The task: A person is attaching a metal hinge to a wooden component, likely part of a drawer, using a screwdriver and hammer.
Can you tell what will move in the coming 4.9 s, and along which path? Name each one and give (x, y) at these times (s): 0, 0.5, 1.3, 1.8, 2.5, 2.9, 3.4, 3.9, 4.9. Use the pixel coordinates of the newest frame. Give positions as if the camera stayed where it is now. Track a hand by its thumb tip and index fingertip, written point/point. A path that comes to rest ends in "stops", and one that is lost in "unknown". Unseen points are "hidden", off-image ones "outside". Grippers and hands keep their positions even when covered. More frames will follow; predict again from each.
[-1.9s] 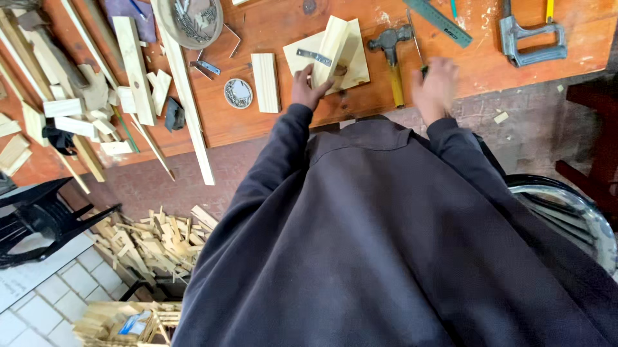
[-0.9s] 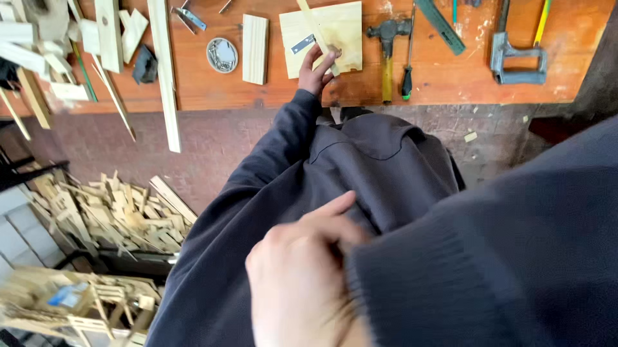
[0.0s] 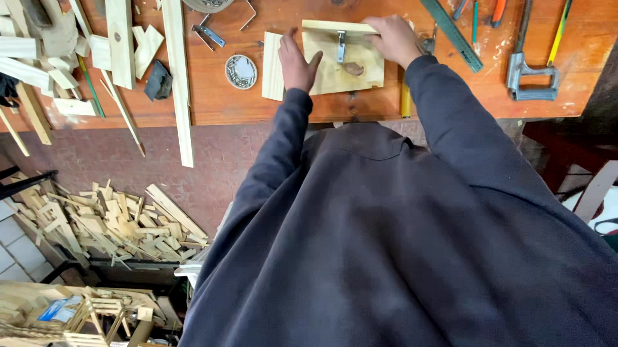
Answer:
left hand: (320, 51)/(297, 30) (312, 49)/(300, 19) (339, 60)/(333, 54) (339, 58)/(335, 52) (342, 60)/(331, 58) (339, 60)/(337, 50) stops

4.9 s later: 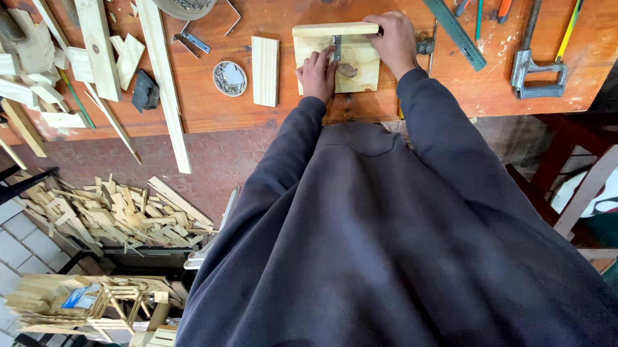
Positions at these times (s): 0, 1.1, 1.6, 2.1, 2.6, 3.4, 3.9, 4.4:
left hand: (336, 61)/(335, 50) (347, 60)/(332, 58) (341, 60)/(334, 56) (302, 43)/(290, 19) (294, 46)/(305, 23) (296, 46)/(303, 23) (304, 40)/(302, 21) (304, 40)/(305, 25)
right hand: (368, 31)/(366, 18) (365, 30)/(366, 18) (366, 29)/(365, 20) (364, 33)/(365, 19) (366, 33)/(366, 20) (358, 62)/(373, 63) (340, 58)/(341, 45) (337, 62)/(337, 60)

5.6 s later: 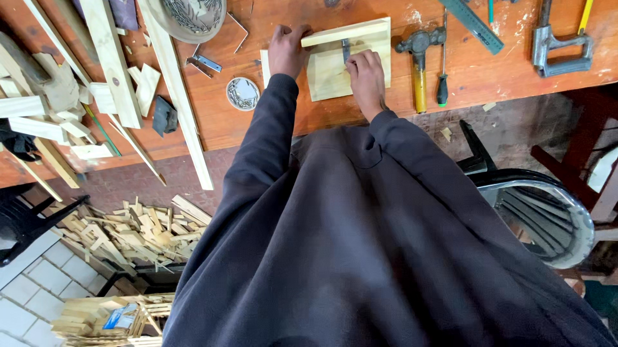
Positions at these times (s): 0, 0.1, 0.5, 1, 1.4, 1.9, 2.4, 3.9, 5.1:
left hand: (309, 44)/(308, 29) (311, 43)/(308, 32) (324, 80)/(318, 72) (341, 76)/(344, 61) (342, 75)/(345, 61) (343, 73)/(345, 58) (341, 78)/(346, 56) (341, 76)/(343, 56) (342, 76)/(346, 68)
right hand: (350, 62)/(348, 63) (349, 62)/(347, 62) (349, 63)/(349, 64) (349, 64)/(349, 62) (350, 64)/(350, 62) (388, 89)/(396, 74) (385, 29)/(368, 15) (379, 28)/outside (387, 25)/(366, 19)

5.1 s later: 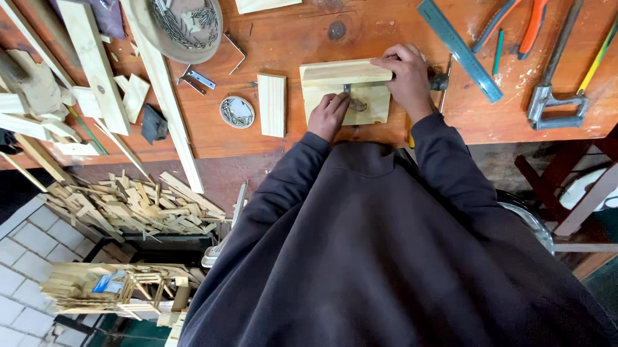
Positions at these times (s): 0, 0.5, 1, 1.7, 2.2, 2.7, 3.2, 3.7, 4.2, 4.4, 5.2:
left hand: (342, 104)/(347, 97) (342, 102)/(348, 97) (343, 100)/(349, 95) (349, 95)/(345, 84) (348, 91)/(343, 78) (349, 92)/(344, 80) (346, 92)/(344, 79) (351, 92)/(343, 78) (349, 92)/(343, 78) (348, 92)/(342, 79) (348, 97)/(340, 86)
right hand: (393, 66)/(373, 59) (392, 65)/(372, 58) (392, 68)/(373, 58) (377, 65)/(376, 57) unknown

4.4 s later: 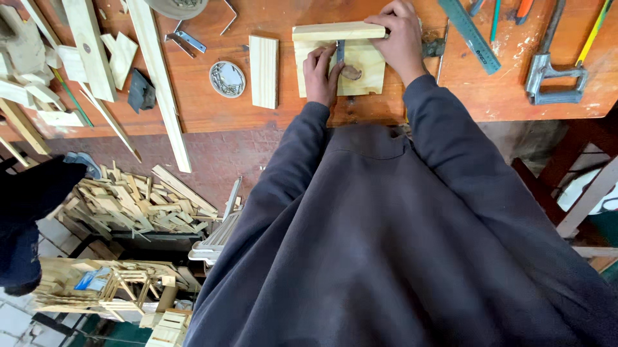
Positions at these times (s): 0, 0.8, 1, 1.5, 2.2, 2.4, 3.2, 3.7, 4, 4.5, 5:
left hand: (341, 61)/(334, 46) (340, 67)/(332, 55) (339, 68)/(333, 56) (341, 70)/(331, 59) (341, 71)/(332, 59) (341, 71)/(332, 58) (306, 63)/(292, 41) (302, 53)/(290, 34) (303, 61)/(285, 32) (296, 68)/(275, 50) (297, 57)/(285, 44)
right hand: (369, 30)/(367, 17) (380, 31)/(366, 15) (382, 29)/(365, 19) (384, 35)/(362, 19) (375, 34)/(363, 19) (375, 32)/(364, 18) (378, 33)/(365, 21) (381, 39)/(363, 25) (382, 38)/(364, 23) (377, 48)/outside (378, 44)/(400, 21)

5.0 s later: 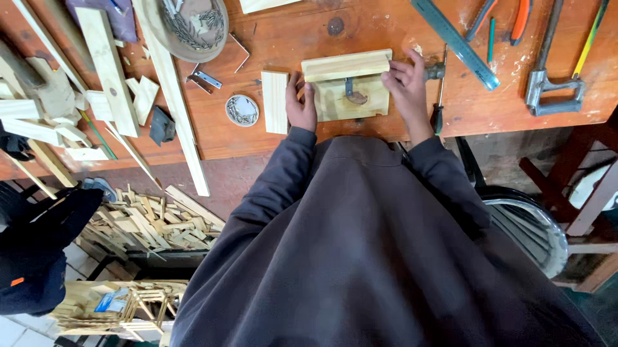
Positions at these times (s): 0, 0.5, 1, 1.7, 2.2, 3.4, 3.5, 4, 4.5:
left hand: (307, 85)/(295, 73) (314, 73)/(304, 65) (314, 71)/(306, 64) (313, 73)/(306, 65) (313, 74)/(305, 62) (336, 67)/(339, 61) (335, 66)/(339, 61) (334, 64)/(334, 62) (334, 63)/(327, 67)
right hand: (385, 72)/(404, 48) (376, 70)/(383, 55) (377, 65)/(385, 50) (376, 64)/(384, 50) (379, 66)/(383, 52) (349, 91)/(353, 80) stops

